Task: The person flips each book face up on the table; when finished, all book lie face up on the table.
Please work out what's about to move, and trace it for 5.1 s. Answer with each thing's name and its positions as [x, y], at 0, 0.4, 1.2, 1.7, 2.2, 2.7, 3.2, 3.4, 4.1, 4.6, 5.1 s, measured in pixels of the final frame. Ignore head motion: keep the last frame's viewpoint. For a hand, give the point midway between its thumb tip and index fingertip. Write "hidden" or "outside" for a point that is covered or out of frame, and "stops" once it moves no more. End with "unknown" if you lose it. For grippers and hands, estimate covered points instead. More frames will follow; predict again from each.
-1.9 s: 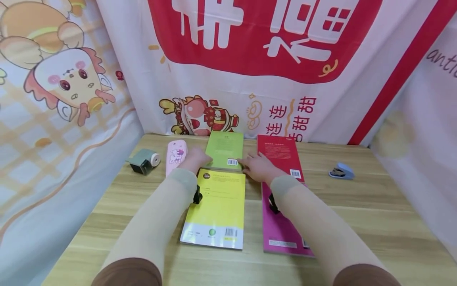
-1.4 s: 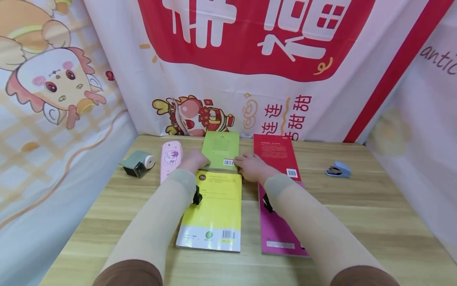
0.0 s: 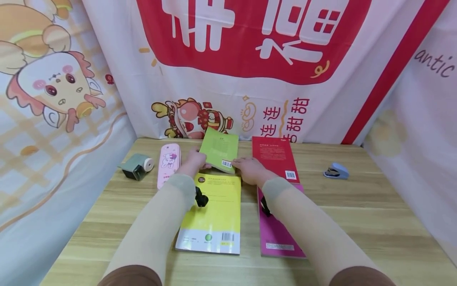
green book: [218, 149] [220, 144] [236, 152] [231, 145] [239, 140] [246, 143] [247, 150] [244, 148] [229, 139] [222, 152] [223, 152]
left hand: [200, 154] [200, 149] [209, 153] [213, 160] [217, 155] [214, 148] [221, 156] [218, 154] [209, 151] [202, 155] [201, 161]
right hand: [231, 166] [236, 153] [256, 135] [252, 131] [257, 122] [259, 123] [255, 127] [258, 128] [238, 150] [230, 163] [235, 164]

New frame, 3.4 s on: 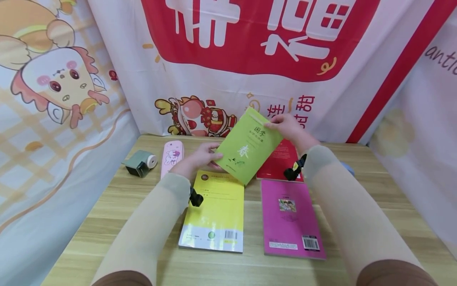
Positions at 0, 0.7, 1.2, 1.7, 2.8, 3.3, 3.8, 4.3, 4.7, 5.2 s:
green book: [248, 146] [232, 137] [224, 149] [226, 149] [230, 150] stops
red book: [280, 161] [280, 161] [280, 161] [280, 161] [280, 161] [285, 157] [286, 157] [286, 156] [287, 150] [295, 148]
left hand: [221, 152] [212, 149] [205, 153] [204, 159] [241, 152] [261, 161] [258, 160] [263, 162] [261, 156] [259, 150]
right hand: [262, 126] [242, 148] [233, 161] [238, 162] [287, 149] [289, 164] [289, 164] [289, 164] [292, 158] [311, 135]

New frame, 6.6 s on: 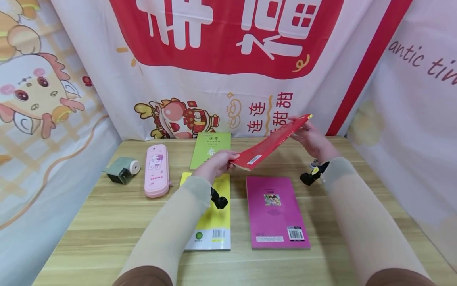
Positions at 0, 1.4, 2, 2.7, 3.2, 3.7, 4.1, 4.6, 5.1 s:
red book: [271, 144] [271, 140] [271, 151] [270, 149] [260, 147] [258, 148] [259, 152] [260, 153] [257, 155]
left hand: [238, 155] [230, 141] [241, 151] [239, 154] [238, 156] [239, 157] [239, 163] [241, 167] [220, 168]
right hand: [287, 122] [292, 119] [284, 123] [293, 133] [276, 149] [270, 156] [271, 157] [272, 158] [253, 153]

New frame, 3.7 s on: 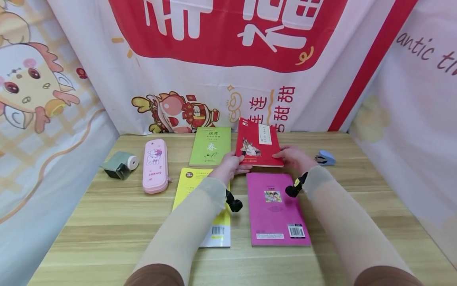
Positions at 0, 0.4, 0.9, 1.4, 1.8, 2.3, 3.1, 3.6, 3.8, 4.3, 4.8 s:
red book: [258, 144] [260, 148] [261, 150] [248, 162] stops
yellow book: [204, 206] [204, 206] [204, 206] [204, 206] [204, 206] [198, 208] [198, 207] [197, 207] [196, 209] [198, 193] [205, 183]
left hand: [240, 153] [239, 159] [241, 163] [219, 165] [175, 196] [164, 219] [173, 223] [169, 218] [165, 218] [163, 205] [170, 192]
right hand: [271, 152] [272, 153] [273, 155] [254, 149] [222, 172] [214, 180] [213, 181] [214, 179] [217, 175] [226, 159] [232, 147]

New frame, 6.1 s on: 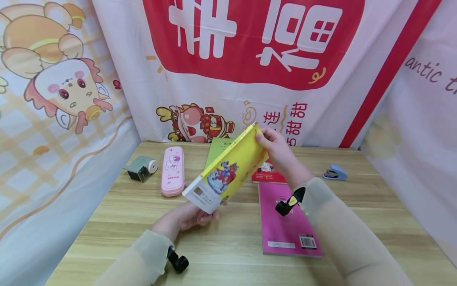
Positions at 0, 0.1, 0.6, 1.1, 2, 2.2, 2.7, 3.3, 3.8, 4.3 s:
yellow book: [228, 168] [229, 171] [233, 178] [237, 183] [231, 184] [228, 181] [225, 177] [220, 186] [219, 204] [218, 213]
left hand: [216, 199] [215, 202] [197, 175] [209, 182] [200, 183] [198, 182] [196, 182] [194, 195] [191, 222] [187, 233]
right hand: [251, 136] [252, 134] [252, 138] [250, 143] [249, 154] [252, 155] [254, 156] [246, 160] [240, 171] [236, 179]

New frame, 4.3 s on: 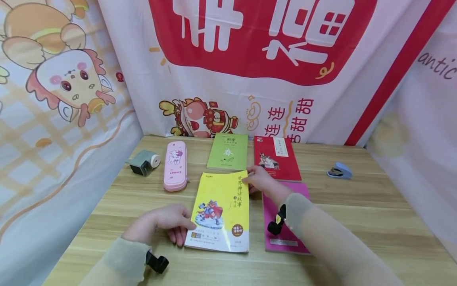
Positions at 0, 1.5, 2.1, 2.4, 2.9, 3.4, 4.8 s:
magenta book: [287, 218] [287, 218] [287, 218] [287, 218] [295, 216] [293, 216] [291, 198]
left hand: [190, 229] [212, 176] [264, 224] [268, 231] [272, 229] [269, 222] [268, 214]
right hand: [239, 176] [270, 139] [294, 175] [297, 186] [297, 191] [298, 188] [304, 165]

